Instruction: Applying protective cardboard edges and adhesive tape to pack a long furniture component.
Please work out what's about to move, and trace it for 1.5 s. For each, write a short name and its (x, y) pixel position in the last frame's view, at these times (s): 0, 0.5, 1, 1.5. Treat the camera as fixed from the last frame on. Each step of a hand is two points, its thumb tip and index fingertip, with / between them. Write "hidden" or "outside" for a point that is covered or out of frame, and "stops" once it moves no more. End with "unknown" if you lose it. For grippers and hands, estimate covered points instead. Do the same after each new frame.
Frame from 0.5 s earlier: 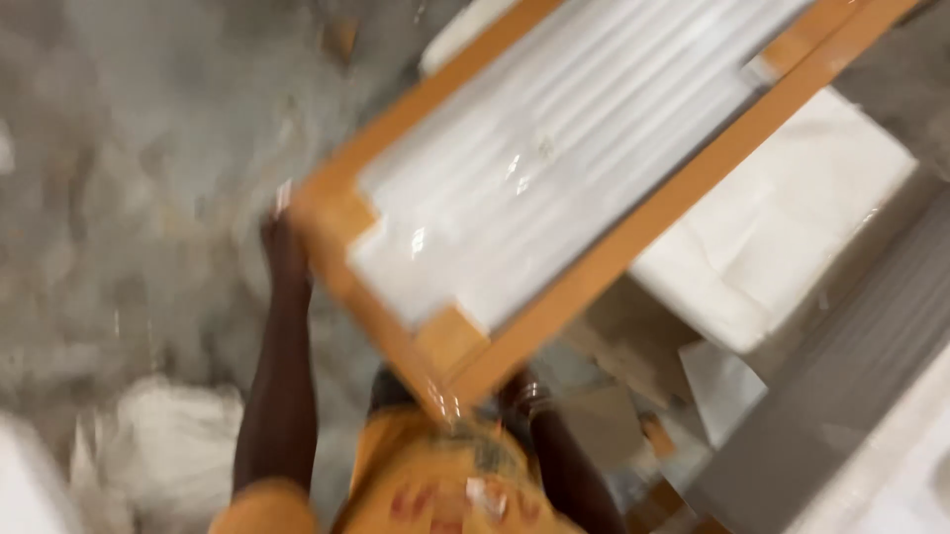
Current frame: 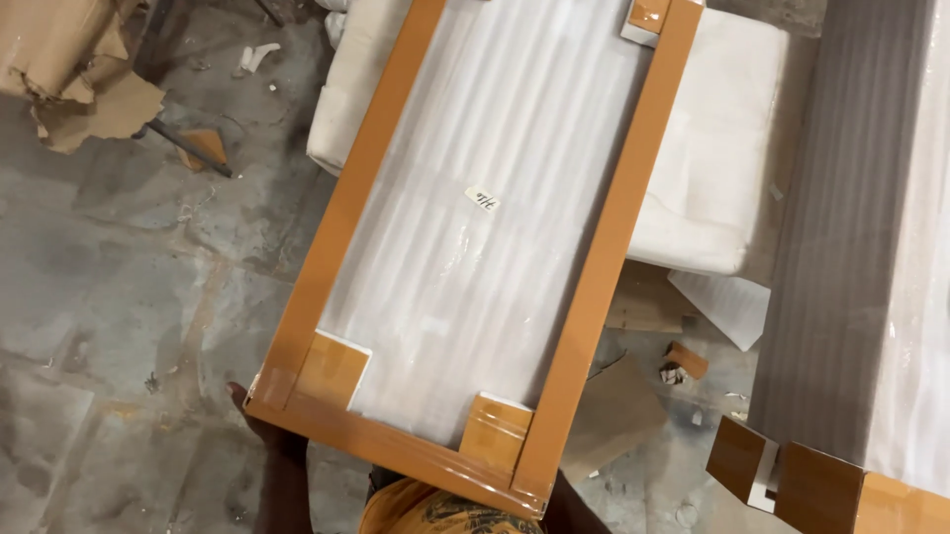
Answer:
long foam-wrapped furniture panel with cardboard edges: (482, 215) (473, 203) (432, 183) (443, 196)
left hand: (228, 394)/(278, 356) (309, 438)/(338, 404) (396, 432)/(407, 416) (433, 429)/(433, 421)

